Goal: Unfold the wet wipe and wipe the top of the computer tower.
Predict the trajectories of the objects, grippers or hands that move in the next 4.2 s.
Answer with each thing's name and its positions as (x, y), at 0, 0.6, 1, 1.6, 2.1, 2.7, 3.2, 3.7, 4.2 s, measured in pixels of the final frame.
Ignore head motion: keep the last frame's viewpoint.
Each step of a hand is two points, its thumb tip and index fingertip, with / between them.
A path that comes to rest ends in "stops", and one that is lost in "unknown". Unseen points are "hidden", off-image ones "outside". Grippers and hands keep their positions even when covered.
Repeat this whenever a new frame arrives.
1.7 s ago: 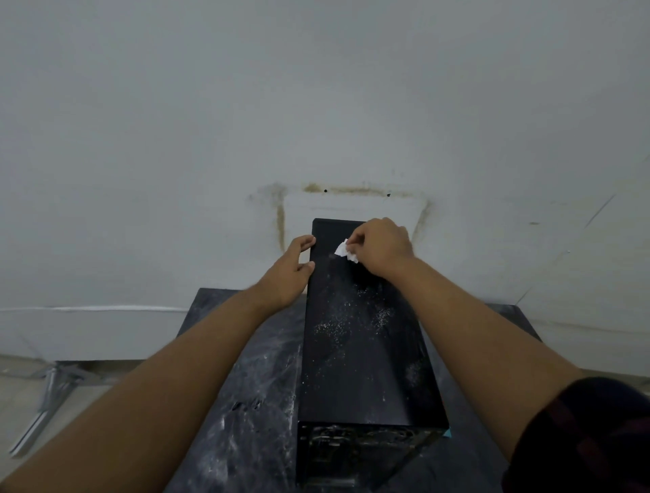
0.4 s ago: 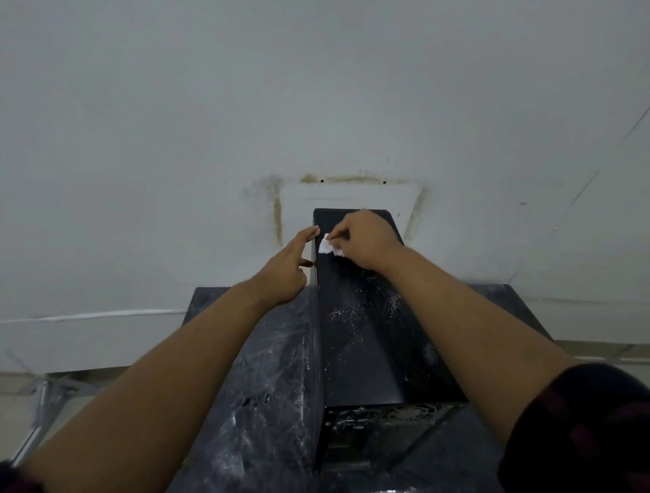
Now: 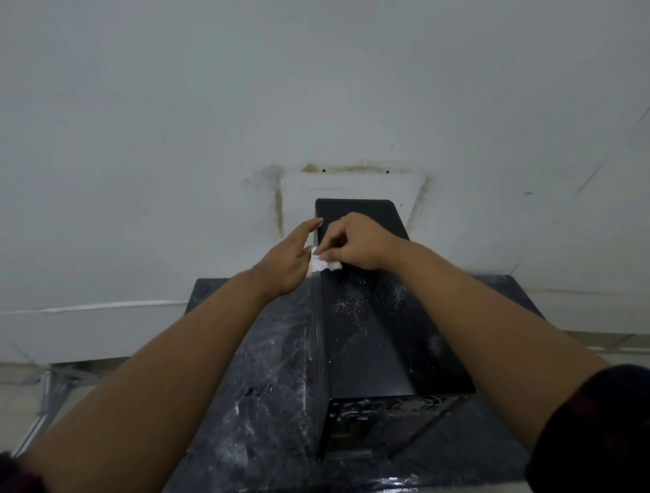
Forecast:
white wet wipe: (323, 261) (327, 280) (347, 246) (363, 243) (371, 252) (394, 248) (398, 265) (407, 249) (411, 254)
left hand: (306, 249)/(317, 221) (311, 247)/(322, 223) (320, 242)/(324, 227) (322, 243)/(323, 227) (329, 233)/(331, 223) (349, 242)/(351, 228) (351, 241)/(353, 228) stops
right hand: (324, 257)/(319, 255) (324, 272)/(318, 271) (351, 241)/(345, 240) (365, 241)/(359, 240) (372, 249)/(368, 246) (396, 246)/(393, 245) (401, 262)/(398, 261) (416, 246)/(409, 248) (416, 253)/(411, 252)

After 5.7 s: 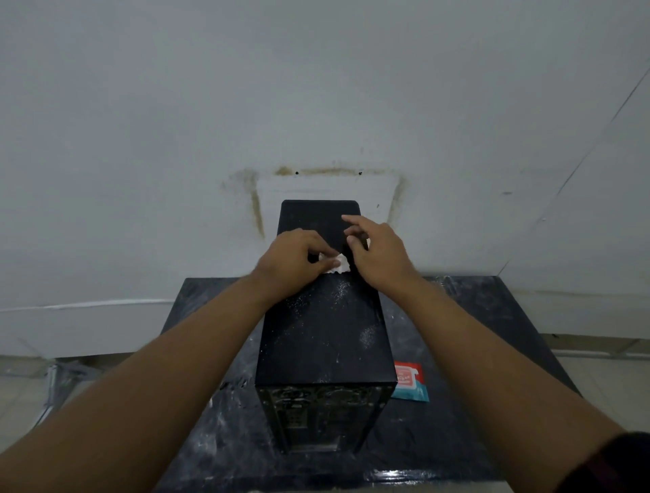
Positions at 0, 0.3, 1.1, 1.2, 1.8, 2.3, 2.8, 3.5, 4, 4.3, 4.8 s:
white wet wipe: (337, 264) (322, 266) (298, 277) (296, 294) (282, 313) (302, 287) (313, 274) (327, 270) (342, 270) (353, 274) (319, 285)
left hand: (340, 262)/(341, 253) (322, 260)/(323, 257) (301, 272)/(303, 267) (298, 289)/(300, 282) (286, 307)/(288, 300) (304, 283)/(307, 279) (314, 269)/(316, 264) (329, 264)/(329, 260) (313, 246)/(327, 242) (320, 254)/(332, 259) (313, 249)/(325, 257)
right hand: (352, 238)/(343, 217) (343, 238)/(333, 222) (321, 255)/(313, 245) (322, 255)/(313, 246) (325, 256)/(314, 250) (330, 250)/(318, 251) (338, 246)/(322, 251) (355, 240)/(345, 232) (333, 266)/(337, 262) (345, 269)/(347, 265) (315, 282)/(314, 279)

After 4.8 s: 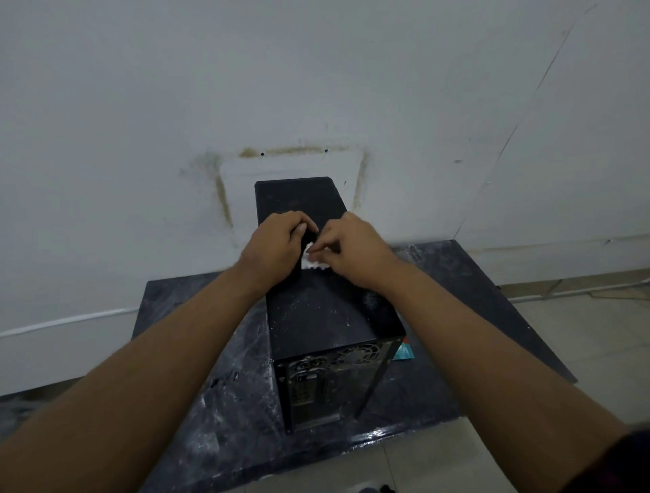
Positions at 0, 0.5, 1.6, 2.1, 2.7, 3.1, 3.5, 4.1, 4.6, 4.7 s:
white wet wipe: (314, 258) (354, 240) (360, 272) (359, 260) (332, 261) (301, 305) (313, 270) (301, 273) (274, 329) (287, 348)
left hand: (301, 224)/(314, 231) (302, 227)/(315, 233) (303, 228)/(314, 235) (303, 230)/(313, 236) (298, 229)/(313, 236) (289, 228)/(309, 235) (289, 224)/(308, 230) (303, 270)/(298, 253) (277, 323)/(275, 314) (289, 333)/(285, 324)
right hand: (310, 256)/(307, 253) (357, 233)/(350, 231) (356, 270)/(354, 267) (358, 259)/(355, 257) (330, 259)/(328, 258) (296, 302)/(293, 296) (310, 265)/(308, 261) (309, 244)/(291, 248) (289, 258)/(275, 262) (289, 258)/(276, 262)

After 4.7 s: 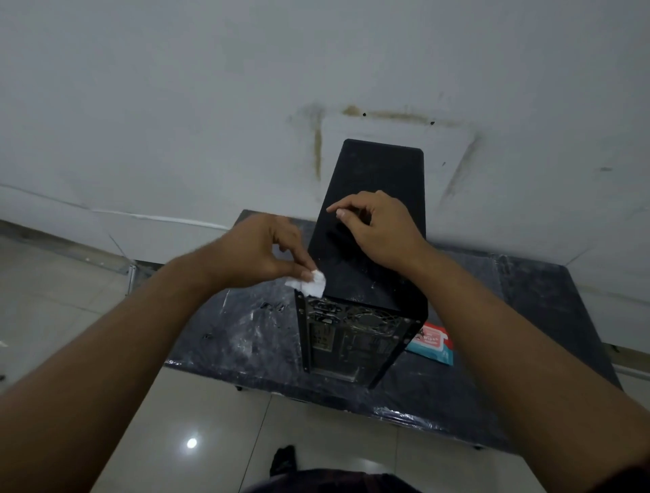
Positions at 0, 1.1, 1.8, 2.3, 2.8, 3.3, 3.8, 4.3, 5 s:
white wet wipe: (308, 284) (339, 246) (345, 257) (355, 242) (372, 257) (348, 303) (389, 258) (381, 276) (407, 288)
left hand: (313, 272)/(314, 264) (338, 225)/(341, 224) (356, 195)/(367, 201) (348, 196)/(360, 203) (347, 199)/(359, 204) (350, 199)/(360, 207) (352, 201)/(362, 208) (370, 215)/(376, 218) (380, 233)/(389, 226)
right hand: (341, 210)/(328, 211) (336, 241)/(339, 221) (348, 252)/(345, 245) (360, 242)/(357, 236) (376, 255)/(374, 249) (351, 295)/(348, 288) (394, 256)/(391, 252) (386, 272)/(385, 266) (414, 280)/(413, 274)

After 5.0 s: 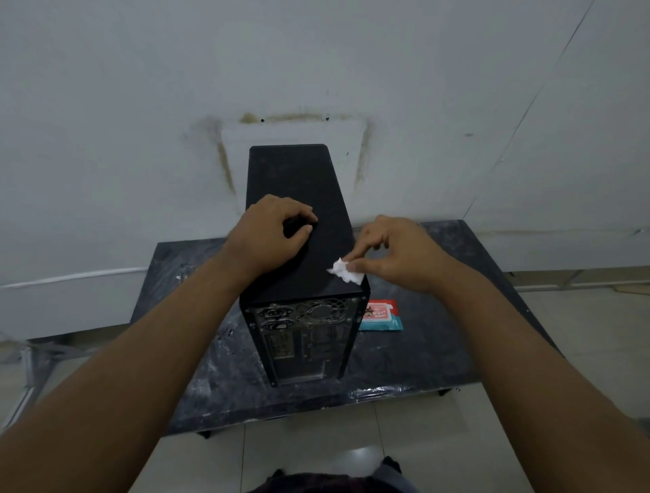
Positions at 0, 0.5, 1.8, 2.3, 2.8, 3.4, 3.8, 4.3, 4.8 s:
white wet wipe: (346, 270) (354, 266) (324, 294) (336, 305) (316, 246) (311, 180) (282, 162) (265, 153) (252, 149)
left hand: (308, 227)/(315, 219) (306, 226)/(313, 218) (306, 226)/(314, 219) (300, 218)/(312, 218) (264, 193)/(279, 194) (247, 190)/(262, 187) (250, 178)/(264, 176) (270, 173)/(282, 175) (269, 173)/(282, 175)
right hand: (350, 261)/(347, 256) (355, 259)/(353, 255) (323, 289)/(320, 284) (335, 296)/(332, 293) (319, 241)/(315, 235) (316, 176)/(312, 176) (289, 159)/(284, 162) (270, 151)/(268, 153) (255, 145)/(253, 149)

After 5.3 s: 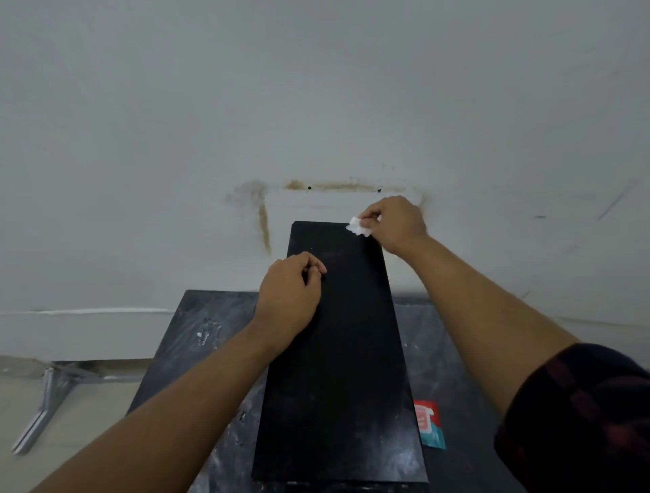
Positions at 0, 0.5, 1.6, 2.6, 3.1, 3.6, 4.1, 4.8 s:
white wet wipe: (359, 227) (353, 245) (382, 306) (261, 487) (262, 480) (280, 313) (294, 239) (358, 230)
left hand: (312, 267)/(324, 273) (311, 267)/(324, 272) (311, 268)/(324, 275) (314, 288)/(326, 286) (283, 263)/(306, 277) (249, 256)/(280, 265) (271, 240)/(289, 245) (300, 246)/(303, 254)
right hand: (362, 221)/(359, 223) (359, 243)/(355, 242) (391, 305)/(386, 300) (259, 482)/(256, 463) (265, 471)/(260, 456) (285, 311)/(281, 305) (300, 235)/(293, 237) (381, 236)/(363, 231)

